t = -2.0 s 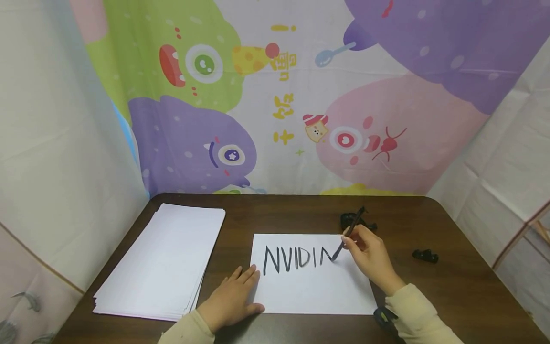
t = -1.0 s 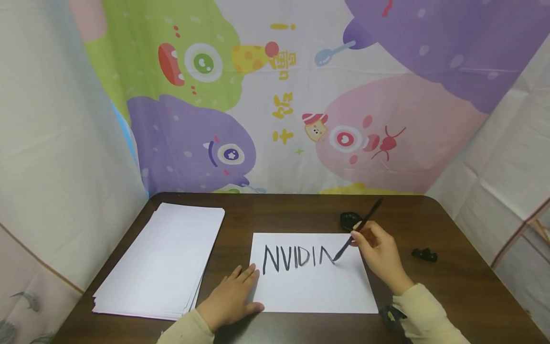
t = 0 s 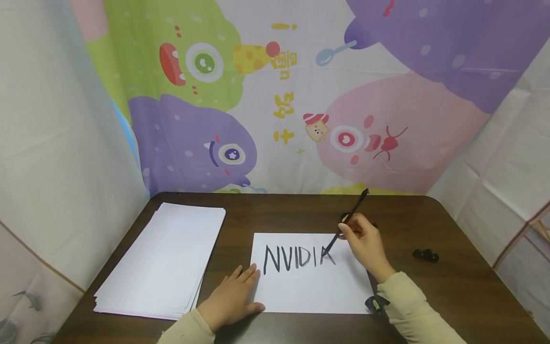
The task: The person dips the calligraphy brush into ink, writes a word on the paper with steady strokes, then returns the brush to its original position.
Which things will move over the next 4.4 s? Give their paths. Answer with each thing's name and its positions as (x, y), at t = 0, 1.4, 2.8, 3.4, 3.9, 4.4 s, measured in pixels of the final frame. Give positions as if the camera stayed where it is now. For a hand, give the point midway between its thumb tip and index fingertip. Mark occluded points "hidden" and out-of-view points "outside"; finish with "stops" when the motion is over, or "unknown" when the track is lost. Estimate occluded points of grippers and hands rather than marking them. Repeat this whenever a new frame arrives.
dark calligraphy brush: (345, 223) (339, 227) (340, 226) (350, 217) (360, 207) (371, 201)
right hand: (336, 224) (330, 227) (331, 227) (340, 217) (349, 206) (360, 197)

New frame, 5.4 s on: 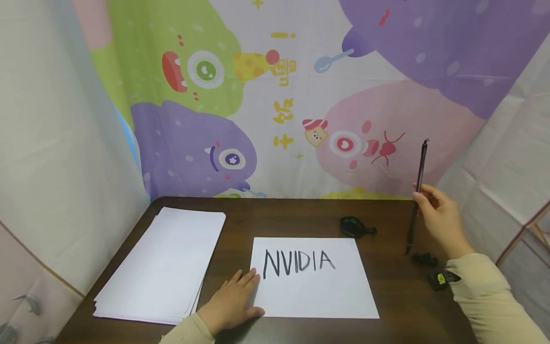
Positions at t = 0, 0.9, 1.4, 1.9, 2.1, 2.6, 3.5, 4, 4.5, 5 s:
dark calligraphy brush: (418, 197) (427, 211) (427, 225) (422, 234) (422, 236) (421, 239) (420, 240) (419, 243) (418, 245) hidden
right hand: (402, 188) (415, 202) (416, 213) (412, 221) (412, 223) (411, 225) (411, 227) (410, 229) (409, 231) unknown

